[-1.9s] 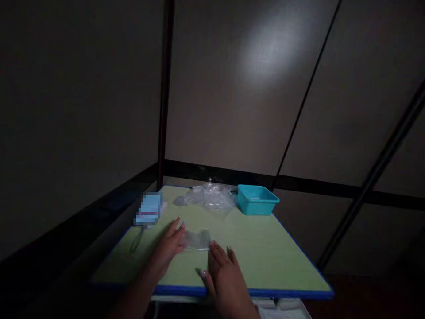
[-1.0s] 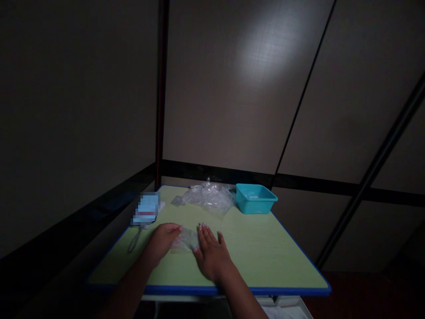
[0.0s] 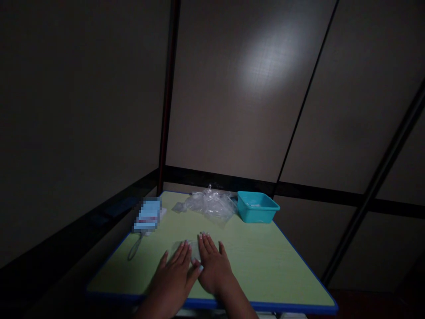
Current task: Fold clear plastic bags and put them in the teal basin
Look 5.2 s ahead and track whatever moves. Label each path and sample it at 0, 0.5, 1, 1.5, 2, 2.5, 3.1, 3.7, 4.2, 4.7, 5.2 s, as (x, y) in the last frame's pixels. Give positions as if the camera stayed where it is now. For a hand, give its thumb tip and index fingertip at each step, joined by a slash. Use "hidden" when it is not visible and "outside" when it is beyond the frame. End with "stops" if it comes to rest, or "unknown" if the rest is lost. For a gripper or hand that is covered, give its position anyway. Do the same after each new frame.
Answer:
folded clear plastic bag: (190, 249) (188, 250) (188, 251) (191, 249) (188, 247) (190, 249) (201, 250) (201, 251) (211, 244) (218, 247) (216, 250)
left hand: (199, 268)/(193, 248) (215, 258)/(209, 239) (193, 260)/(182, 242) (191, 258)/(188, 241) (219, 256)/(213, 236) (190, 258)/(185, 237) (193, 268)/(199, 249) (193, 268)/(197, 240) (198, 239)/(199, 246) (217, 254)/(214, 234) (218, 260)/(211, 237)
right hand: (194, 260)/(199, 236) (196, 267)/(198, 239) (193, 260)/(199, 237) (192, 260)/(199, 237) (195, 267)/(198, 240) (194, 264)/(203, 234) (220, 277)/(212, 263) (216, 271)/(208, 265) (232, 228)/(226, 237) (227, 237)/(228, 242) (231, 244)/(228, 237)

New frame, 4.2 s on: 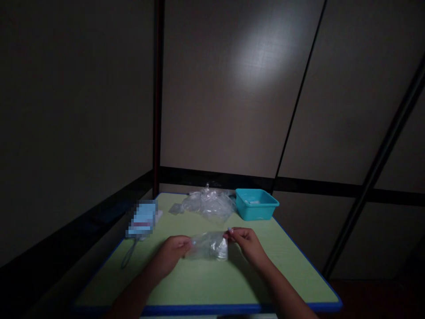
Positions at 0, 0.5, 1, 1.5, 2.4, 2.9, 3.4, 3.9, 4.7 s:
folded clear plastic bag: (209, 246) (217, 248) (215, 251) (220, 249) (219, 251) (219, 249) (219, 248) (220, 252) (216, 244)
left hand: (195, 242)/(197, 249) (216, 256)/(212, 234) (218, 261)/(210, 237) (226, 267)/(223, 244) (225, 264)/(216, 241) (224, 261)/(216, 237) unknown
right hand: (230, 228)/(224, 237) (226, 237)/(227, 242) (231, 244)/(227, 237) (228, 244)/(226, 238) (229, 245)/(226, 238) (229, 245)/(226, 239) (228, 242)/(226, 236) (229, 237)/(230, 244) (224, 234)/(222, 239)

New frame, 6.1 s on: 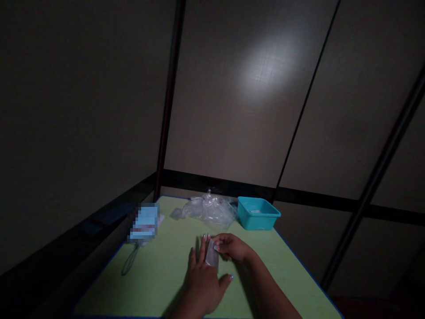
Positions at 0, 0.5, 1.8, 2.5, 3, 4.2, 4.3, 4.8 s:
left hand: (231, 274)/(215, 246) (231, 273)/(219, 247) (202, 250)/(199, 255) (197, 262)/(201, 245) (202, 265)/(203, 246) (204, 259)/(203, 246) (205, 261)/(207, 246) (203, 260)/(202, 242)
right hand: (215, 249)/(212, 245) (215, 252)/(216, 249) (216, 247)/(214, 248) (213, 249)/(213, 249) (213, 250)/(212, 247) (218, 300)/(208, 265) (218, 301)/(209, 267) (217, 303)/(208, 269)

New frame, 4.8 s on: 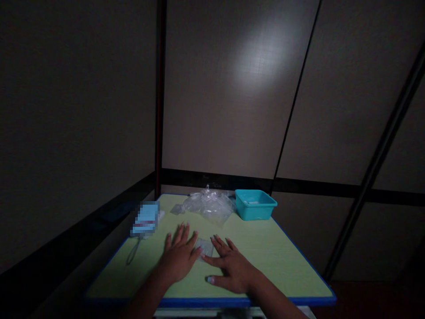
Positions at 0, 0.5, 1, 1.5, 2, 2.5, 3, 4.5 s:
left hand: (201, 249)/(199, 233) (204, 255)/(207, 241) (196, 252)/(204, 239) (198, 255)/(203, 238) (195, 254)/(198, 238) (197, 257)/(200, 242) (198, 258)/(205, 244) (190, 255)/(197, 241)
right hand: (213, 286)/(205, 257) (213, 288)/(205, 258) (212, 269)/(206, 244) (208, 259)/(202, 241) unknown

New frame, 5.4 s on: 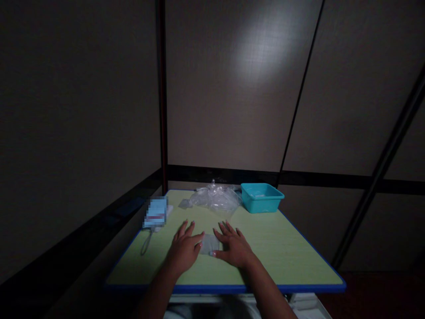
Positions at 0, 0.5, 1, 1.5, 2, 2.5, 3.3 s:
left hand: (198, 245)/(203, 233) (224, 256)/(222, 240) (206, 254)/(212, 239) (211, 265)/(217, 252) (209, 265)/(216, 250) (208, 266)/(216, 252) (212, 233)/(217, 223)

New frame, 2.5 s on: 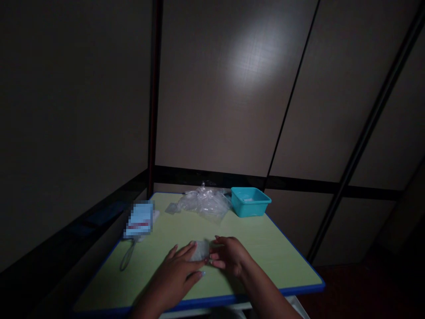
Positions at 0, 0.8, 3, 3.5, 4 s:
folded clear plastic bag: (201, 251) (204, 253) hidden hidden (248, 198)
left hand: (200, 276)/(208, 261) (204, 240)/(209, 229) (225, 217)/(222, 205) stops
right hand: (216, 237)/(213, 243) (210, 244)/(213, 245) unknown

